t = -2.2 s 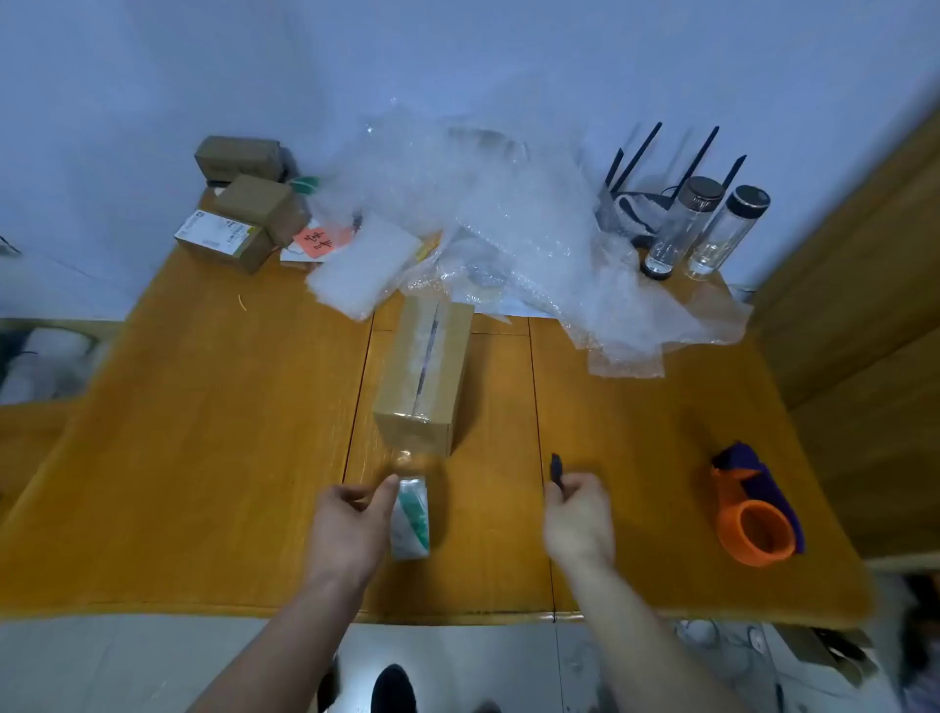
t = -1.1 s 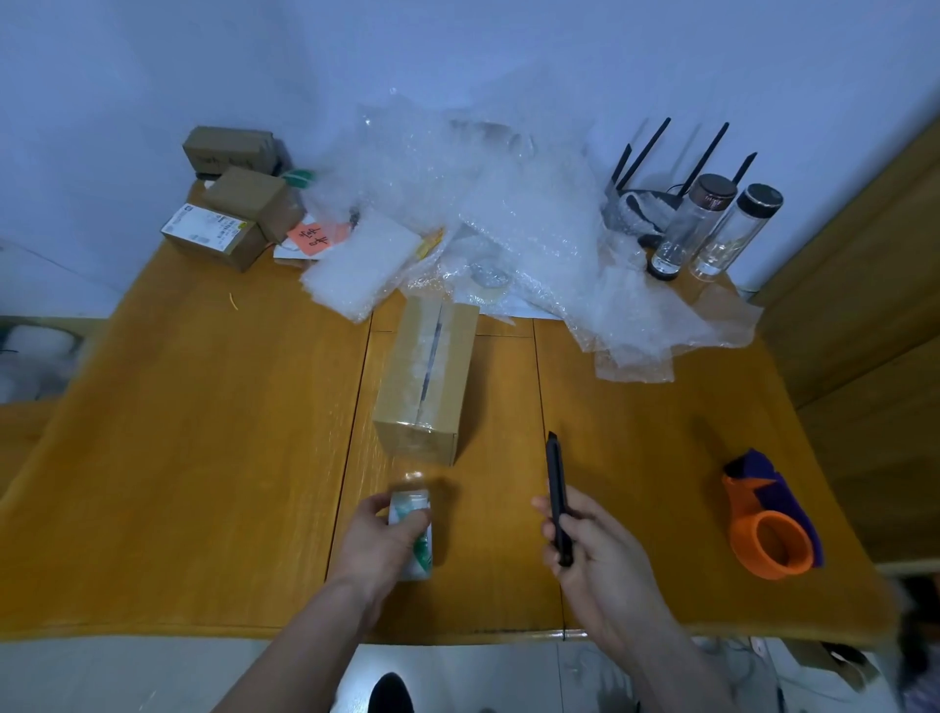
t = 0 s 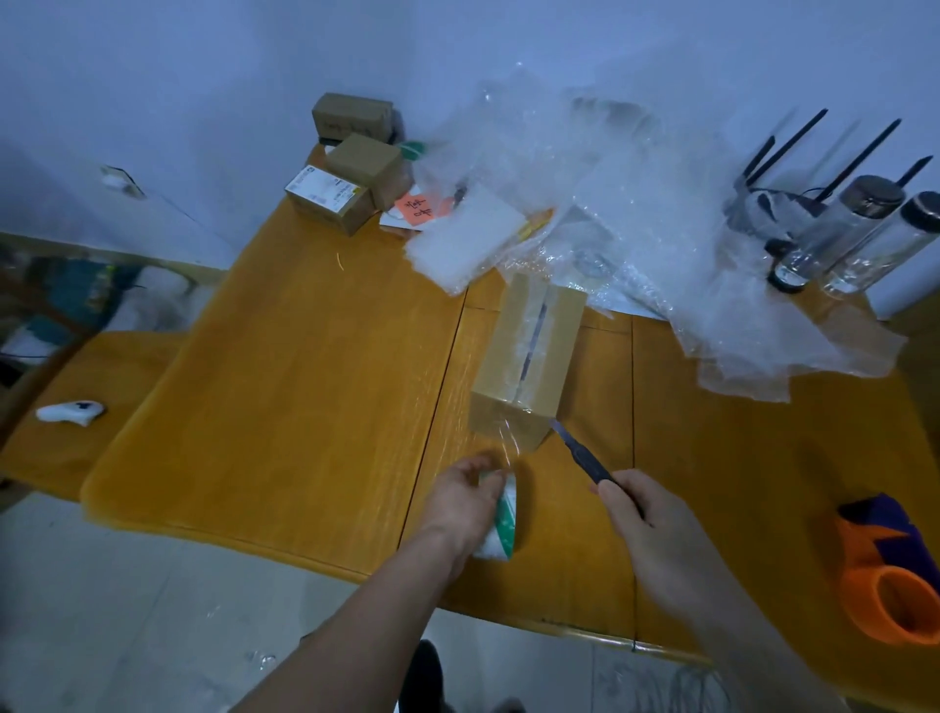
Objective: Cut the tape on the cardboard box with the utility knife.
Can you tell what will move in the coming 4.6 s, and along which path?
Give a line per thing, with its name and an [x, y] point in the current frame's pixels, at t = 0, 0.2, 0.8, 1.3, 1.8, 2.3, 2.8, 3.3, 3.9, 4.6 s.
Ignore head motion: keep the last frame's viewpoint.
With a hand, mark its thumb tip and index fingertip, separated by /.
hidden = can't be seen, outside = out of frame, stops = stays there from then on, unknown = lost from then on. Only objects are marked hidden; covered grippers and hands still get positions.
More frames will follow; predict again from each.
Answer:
black utility knife: [596, 469] [561, 449] [535, 444] [522, 445] [521, 446] [531, 453] [550, 401] [517, 388] [523, 388] [520, 400]
clear tape roll with green core: [499, 517] [492, 520] [499, 520] [495, 521] [494, 519] [495, 529] [481, 551] stops
left hand: [499, 469]/[495, 456] [502, 470]/[501, 465] [505, 464]/[506, 467] [498, 459]/[505, 465] [499, 455]/[506, 462] [497, 461]/[503, 466] [483, 484]/[489, 489] stops
right hand: [603, 478]/[583, 487] [573, 454]/[572, 462] [537, 444]/[541, 434] [531, 445]/[533, 436] [535, 447]/[537, 438] [551, 444]/[542, 425] [560, 412]/[560, 427] [499, 409]/[541, 395] [494, 430]/[550, 386] [515, 422]/[536, 388]

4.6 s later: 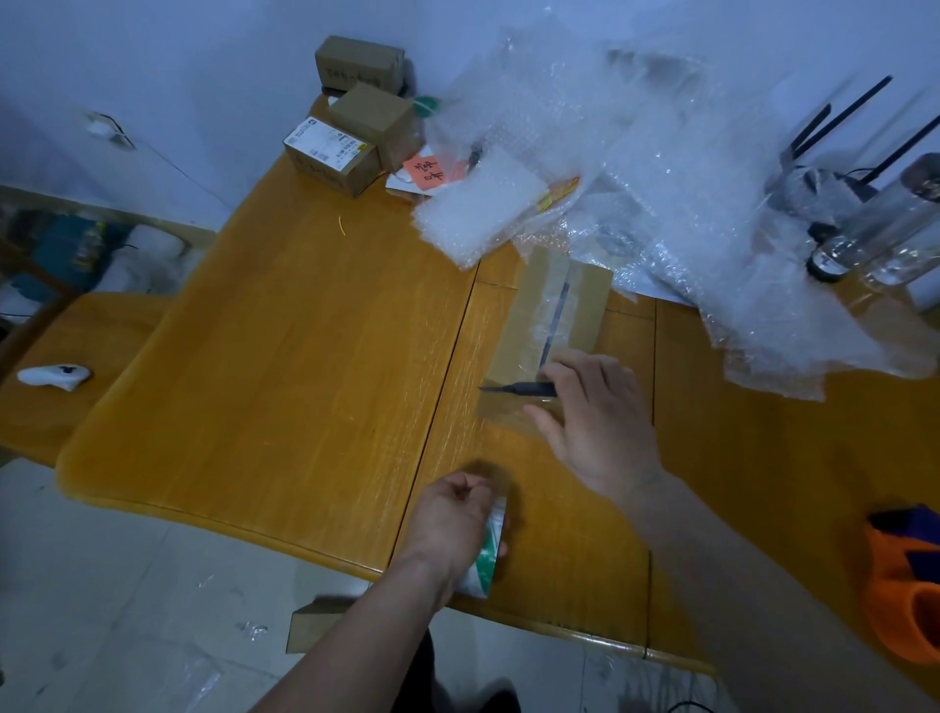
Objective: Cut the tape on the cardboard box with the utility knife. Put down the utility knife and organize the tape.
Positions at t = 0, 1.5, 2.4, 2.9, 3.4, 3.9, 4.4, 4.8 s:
black utility knife: [540, 390] [559, 399] [734, 549] [744, 527] stops
left hand: [489, 479]/[498, 485] [493, 483]/[504, 491] [495, 483]/[508, 501] [492, 485]/[507, 502] [493, 490]/[509, 505] [493, 492]/[508, 504] [490, 493]/[504, 511] [495, 488]/[508, 502]
right hand: [531, 412]/[555, 375] [542, 431]/[569, 371] [725, 563]/[744, 574] [689, 537]/[727, 536] [523, 386]/[554, 346] [497, 398]/[558, 376] [538, 409]/[568, 362] [535, 421]/[560, 349]

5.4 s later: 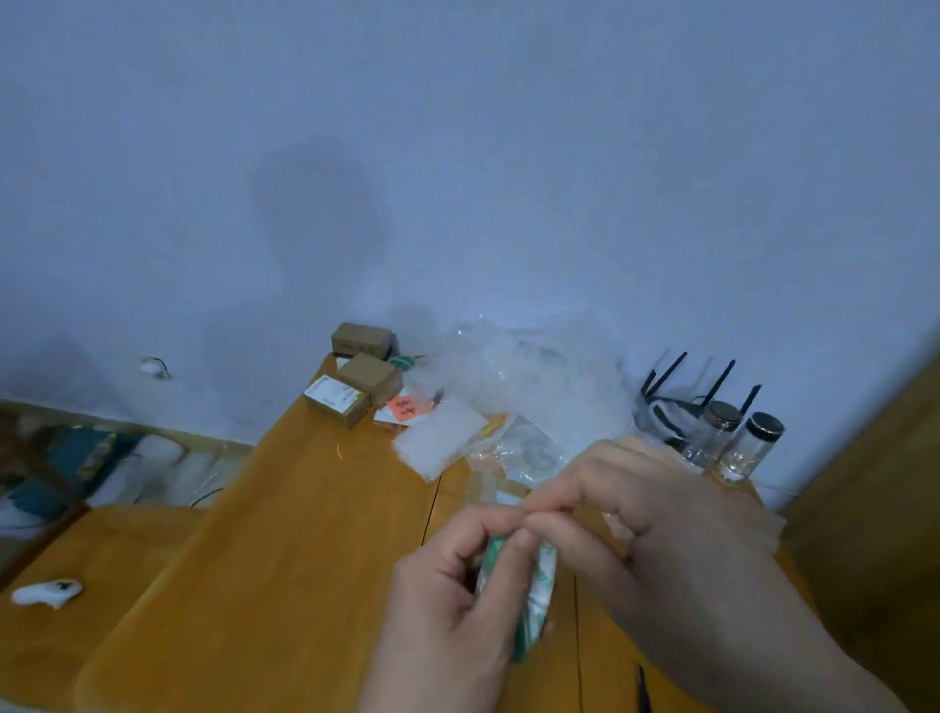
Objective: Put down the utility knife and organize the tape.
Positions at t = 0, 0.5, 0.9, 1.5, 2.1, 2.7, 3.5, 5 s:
clear tape roll with green core: [526, 592] [532, 522] [552, 515] [486, 493] [479, 495] [510, 519] [560, 542] outside
left hand: [546, 535]/[552, 546] [571, 495]/[573, 441] [611, 540]/[583, 426] [541, 512]/[550, 464] [543, 535]/[558, 477] [553, 531]/[560, 479] [556, 541]/[570, 395] outside
right hand: [531, 517]/[526, 522] [563, 463]/[551, 479] [568, 416]/[565, 446] [527, 397]/[571, 433] [517, 411]/[556, 444] [540, 467]/[566, 456] [584, 454]/[611, 459] outside

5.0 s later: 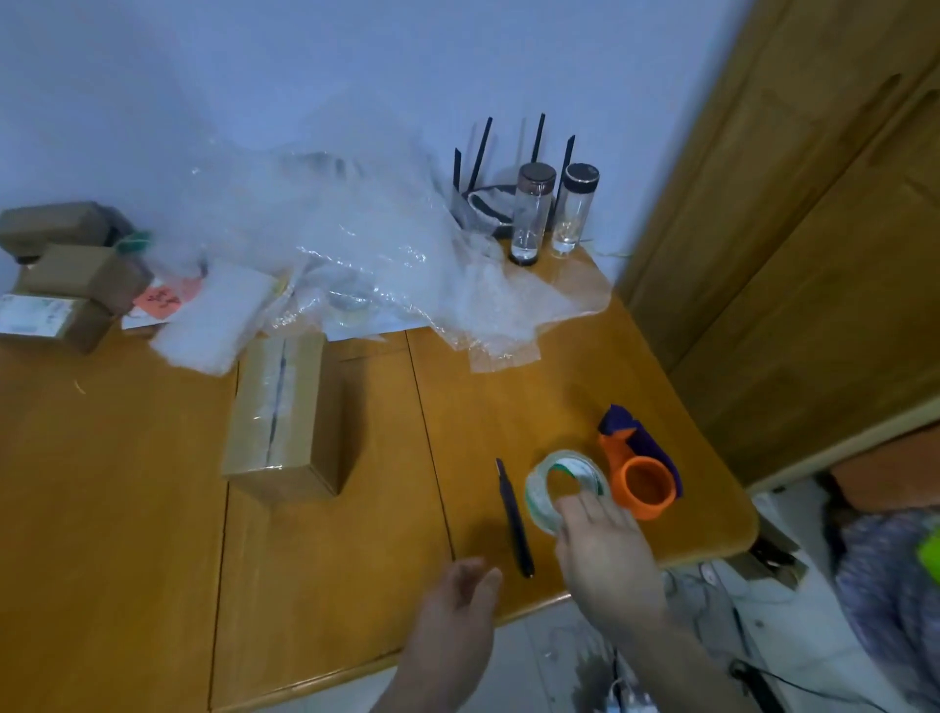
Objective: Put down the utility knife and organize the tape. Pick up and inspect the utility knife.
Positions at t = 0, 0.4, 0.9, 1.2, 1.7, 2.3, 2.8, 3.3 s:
black utility knife: [515, 520] [515, 520] [508, 509] [504, 511] [492, 515] [442, 442] hidden hidden
left hand: [499, 560]/[489, 561] [505, 536]/[501, 524] [494, 534]/[500, 519] [489, 540]/[492, 521] [491, 539]/[500, 521] [449, 480]/[467, 453] [373, 362]/[371, 252] [270, 154]/outside
right hand: [569, 550]/[560, 535] [582, 536]/[567, 522] [518, 538]/[520, 524] [511, 534]/[520, 530] [509, 534]/[512, 526] [464, 481]/[457, 463] [363, 211]/[345, 260] outside/[271, 26]

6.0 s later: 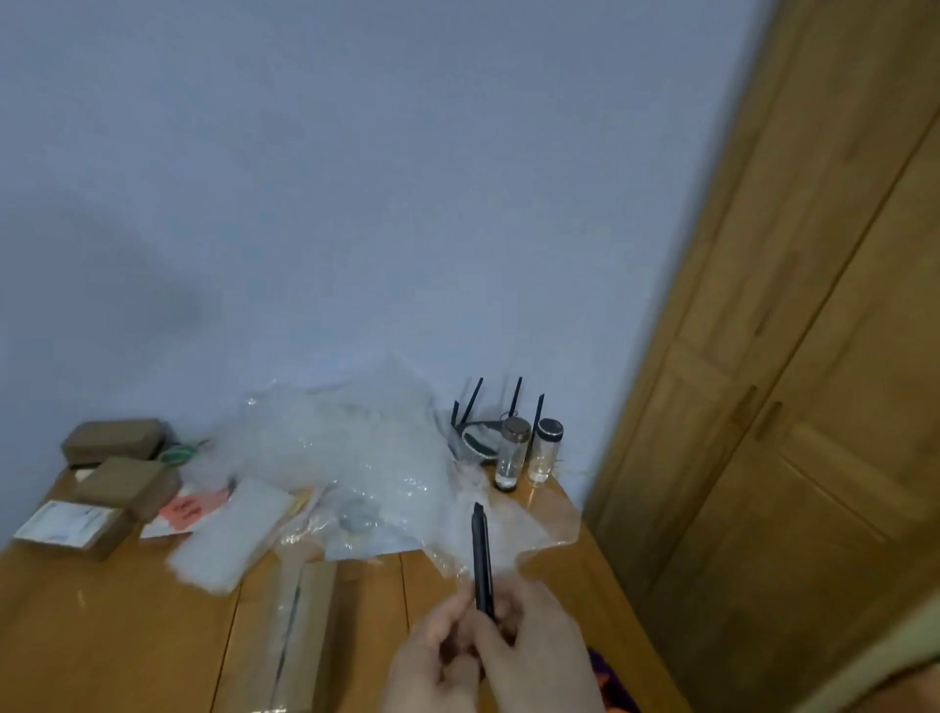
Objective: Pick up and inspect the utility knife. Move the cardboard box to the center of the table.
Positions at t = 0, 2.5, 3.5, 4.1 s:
long taped cardboard box: [286, 642] [286, 642] [255, 664] outside

